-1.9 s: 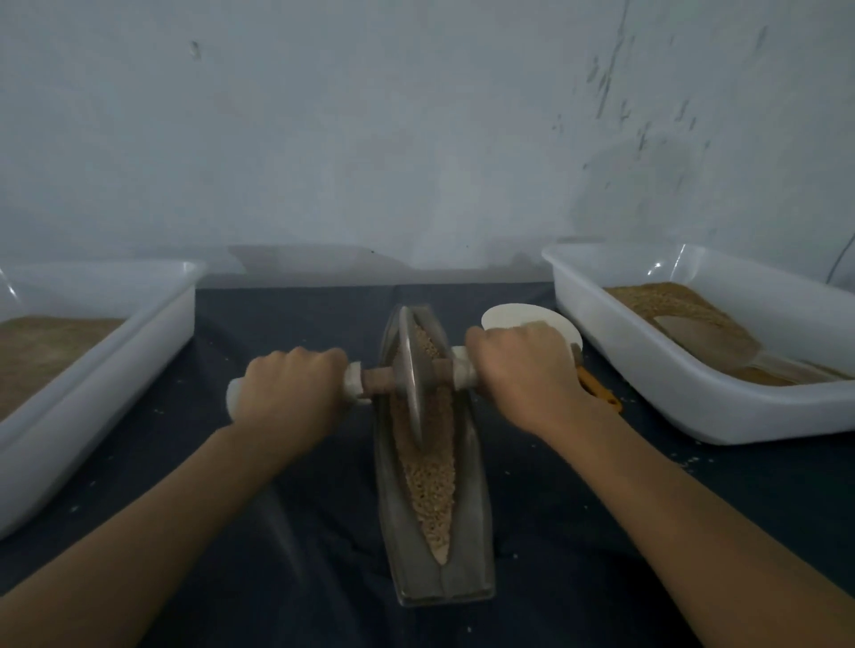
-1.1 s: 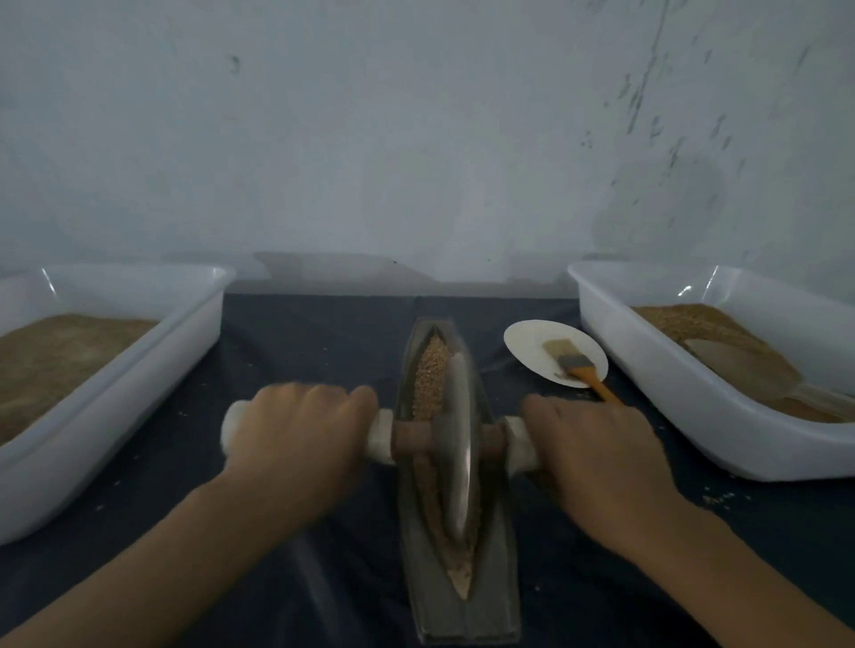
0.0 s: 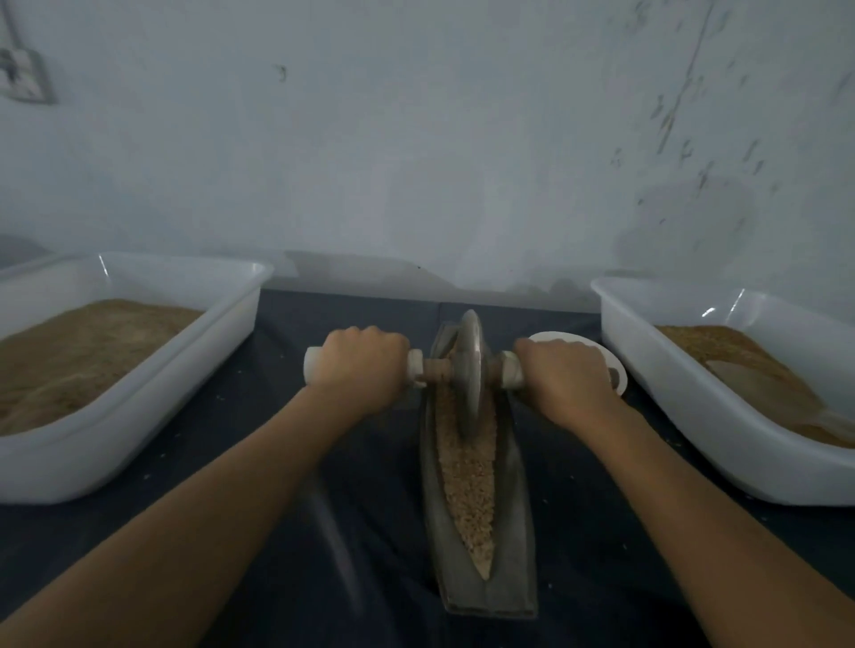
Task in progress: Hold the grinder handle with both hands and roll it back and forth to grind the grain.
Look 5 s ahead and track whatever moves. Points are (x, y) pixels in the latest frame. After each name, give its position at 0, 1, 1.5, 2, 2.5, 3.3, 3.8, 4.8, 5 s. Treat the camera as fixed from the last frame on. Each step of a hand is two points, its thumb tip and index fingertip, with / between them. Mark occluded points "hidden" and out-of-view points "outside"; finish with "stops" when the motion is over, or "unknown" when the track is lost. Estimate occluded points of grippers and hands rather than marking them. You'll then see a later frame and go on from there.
metal grinder wheel with handles: (469, 371) (479, 455) (478, 391) (470, 373) (468, 426) (474, 385) (474, 444) (480, 383) (484, 455)
left hand: (400, 371)/(394, 363) (358, 486)/(359, 453) (397, 376)/(393, 366) (397, 368)/(391, 362) (384, 429)/(362, 420) (399, 369)/(390, 363) (389, 433)/(371, 426) (402, 368)/(400, 359) (392, 445)/(372, 432)
right hand: (512, 374)/(521, 361) (574, 489)/(568, 460) (518, 405)/(532, 391) (518, 381)/(525, 366) (553, 452)/(550, 425) (518, 397)/(529, 380) (567, 498)/(560, 456) (518, 390)/(529, 381) (568, 511)/(566, 457)

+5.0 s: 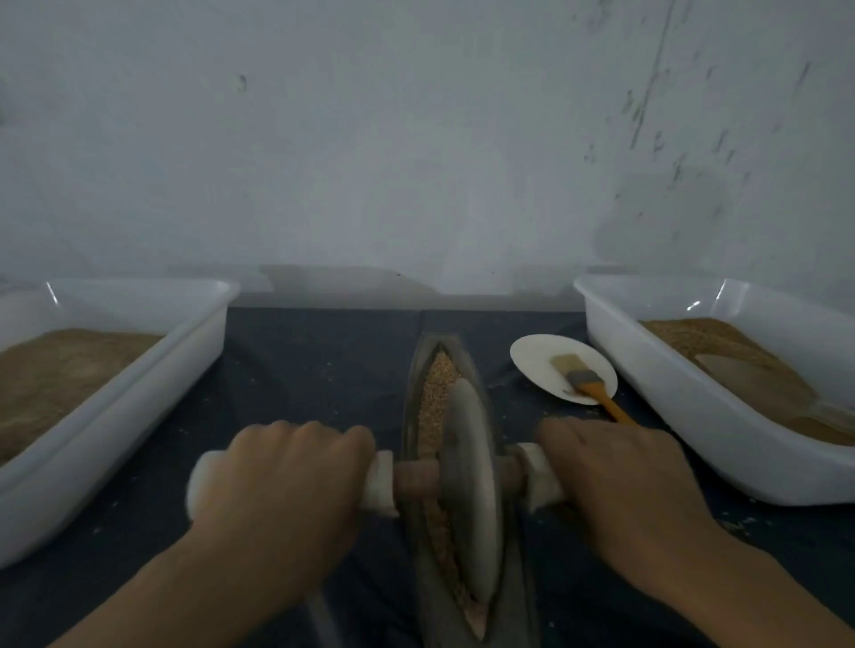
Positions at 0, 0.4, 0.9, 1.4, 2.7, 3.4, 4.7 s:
metal grinder wheel with handles: (470, 480) (434, 387) (462, 424) (450, 480) (466, 484) (474, 465) (473, 481)
left hand: (369, 475)/(344, 466) (377, 399)/(361, 399) (382, 411)/(370, 406) (371, 495)/(344, 482) (341, 519)/(338, 484) (363, 462)/(359, 445) (355, 525)/(363, 484)
right hand: (565, 532)/(558, 477) (502, 375)/(498, 357) (508, 432)/(526, 421) (556, 494)/(547, 468) (616, 509)/(601, 481) (588, 525)/(586, 483) (585, 546)/(574, 494)

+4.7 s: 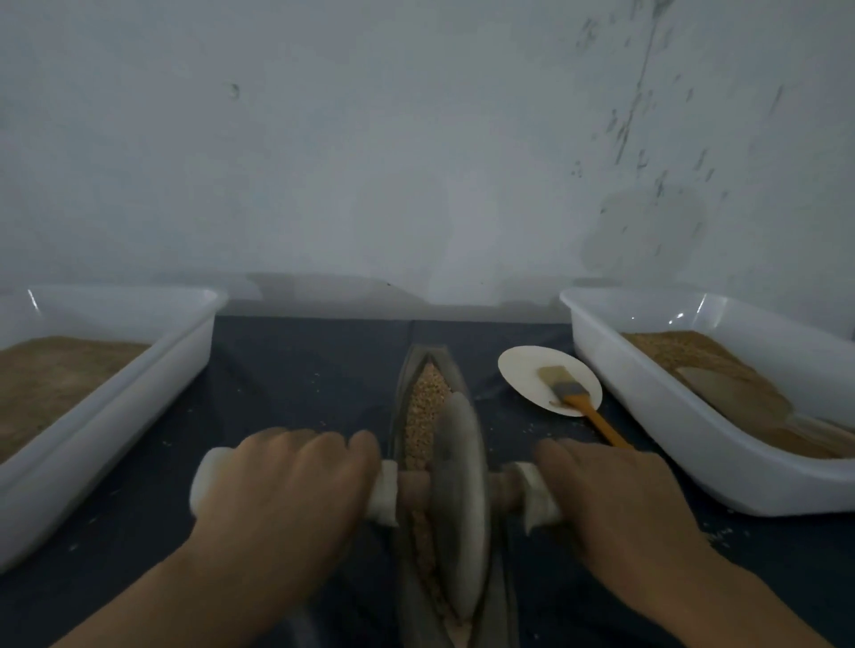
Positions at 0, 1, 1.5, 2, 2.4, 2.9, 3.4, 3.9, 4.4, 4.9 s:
metal grinder wheel with handles: (460, 494) (430, 408) (449, 476) (443, 430) (443, 429) (443, 492) (437, 400) (451, 420) (452, 492) (442, 393)
left hand: (341, 540)/(349, 498) (369, 408)/(354, 405) (345, 496)/(338, 475) (362, 428)/(350, 419) (364, 422)/(353, 415) (329, 534)/(319, 506) (366, 404)/(357, 398) (365, 407)/(363, 397) (323, 545)/(330, 509) (366, 390)/(365, 379)
right hand: (569, 559)/(559, 507) (503, 406)/(500, 385) (563, 504)/(556, 483) (519, 454)/(524, 437) (523, 453)/(527, 432) (566, 493)/(553, 477) (491, 402)/(495, 387) (507, 436)/(517, 422) (567, 530)/(549, 494) (497, 405)/(503, 392)

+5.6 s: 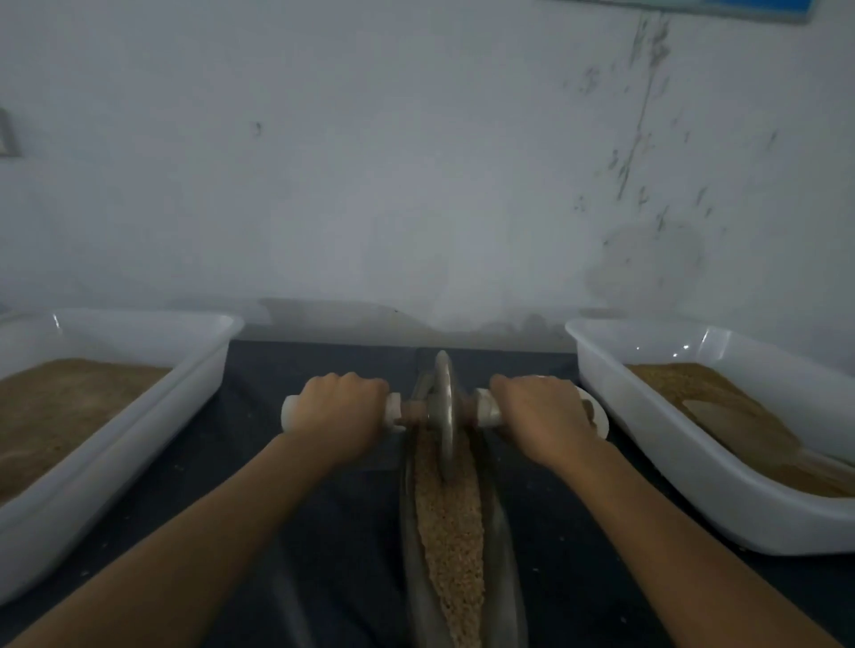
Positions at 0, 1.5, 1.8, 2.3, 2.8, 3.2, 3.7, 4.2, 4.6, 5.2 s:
metal grinder wheel with handles: (444, 412) (473, 500) (446, 419) (458, 483) (444, 453) (458, 457) (459, 494) (434, 422) (452, 488) (454, 451)
left hand: (381, 414)/(375, 404) (337, 527)/(356, 492) (382, 414)/(378, 403) (340, 513)/(353, 484) (373, 459)/(363, 447) (370, 450)/(372, 437) (341, 511)/(348, 489) (374, 424)/(365, 421) (351, 515)/(354, 486) (368, 448)/(366, 433)
right hand: (496, 414)/(498, 396) (530, 524)/(549, 507) (499, 427)/(504, 408) (538, 512)/(542, 490) (520, 471)/(520, 448) (525, 496)/(535, 473) (543, 524)/(548, 498) (504, 423)/(503, 411) (548, 516)/(541, 488) (514, 478)/(518, 453)

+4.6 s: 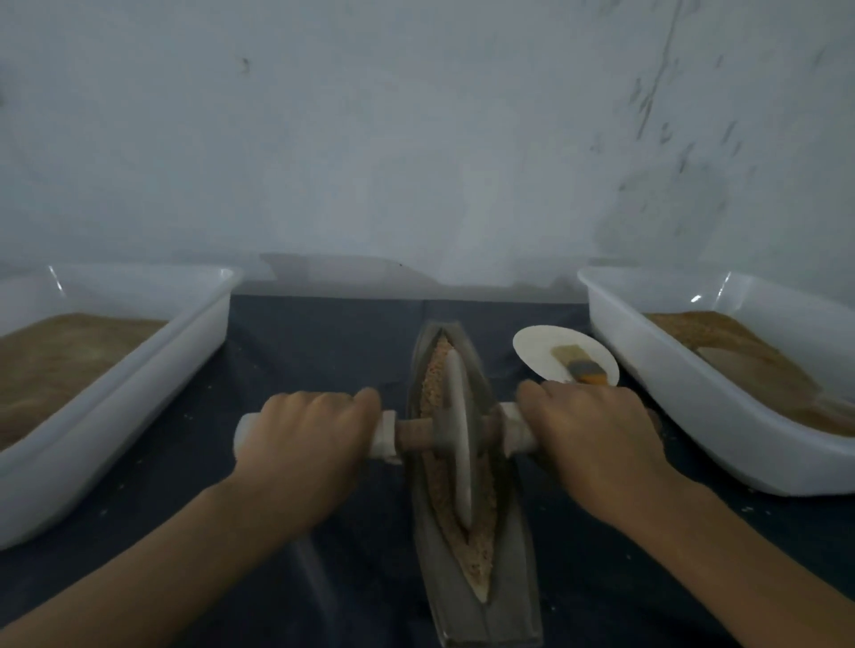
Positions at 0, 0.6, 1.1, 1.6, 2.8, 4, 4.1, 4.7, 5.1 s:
metal grinder wheel with handles: (458, 433) (461, 398) (448, 364) (487, 438) (444, 393) (443, 368) (438, 368) (447, 369) (479, 451)
left hand: (357, 460)/(359, 431) (373, 396)/(370, 380) (373, 364)/(371, 354) (353, 427)/(375, 414) (382, 409)/(370, 397) (381, 376)/(371, 368) (380, 380)/(368, 372) (378, 375)/(366, 369) (339, 491)/(355, 449)
right hand: (555, 460)/(549, 432) (521, 424)/(525, 400) (503, 362)/(506, 345) (542, 480)/(552, 455) (508, 385)/(502, 372) (505, 364)/(500, 348) (504, 361)/(497, 344) (498, 371)/(499, 353) (530, 468)/(557, 459)

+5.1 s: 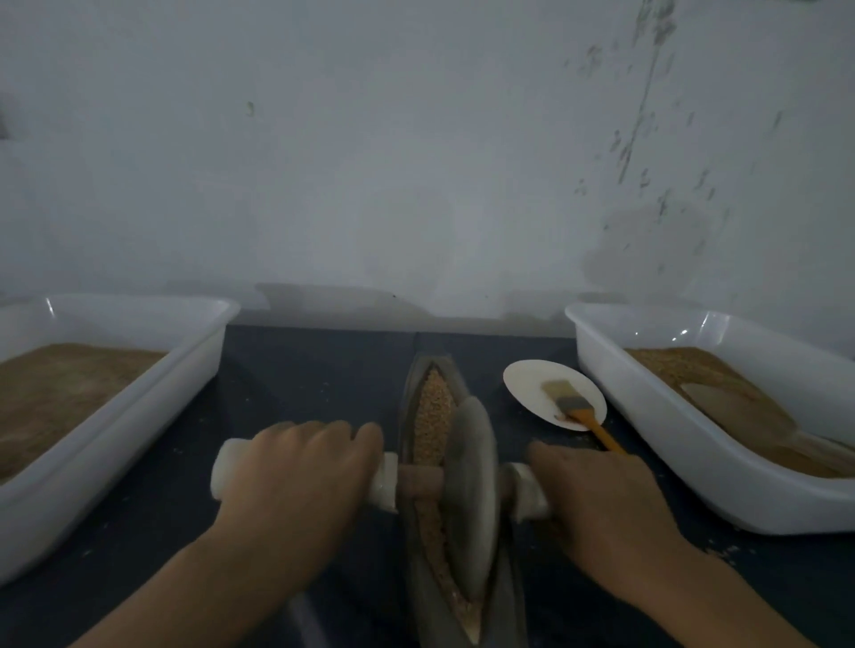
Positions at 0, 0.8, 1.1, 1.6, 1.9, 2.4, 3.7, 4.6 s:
metal grinder wheel with handles: (470, 489) (453, 498) (438, 393) (457, 488) (441, 393) (456, 472) (467, 505) (466, 481)
left hand: (330, 530)/(348, 487) (326, 565)/(334, 507) (369, 398)/(363, 387) (358, 496)/(343, 472) (368, 394)/(361, 384) (358, 479)/(345, 460) (336, 540)/(333, 506) (350, 494)/(352, 464)
right hand: (521, 506)/(546, 498) (568, 533)/(556, 501) (494, 393)/(494, 376) (550, 536)/(539, 491) (490, 392)/(497, 376) (548, 516)/(547, 481) (569, 539)/(568, 507) (553, 536)/(558, 494)

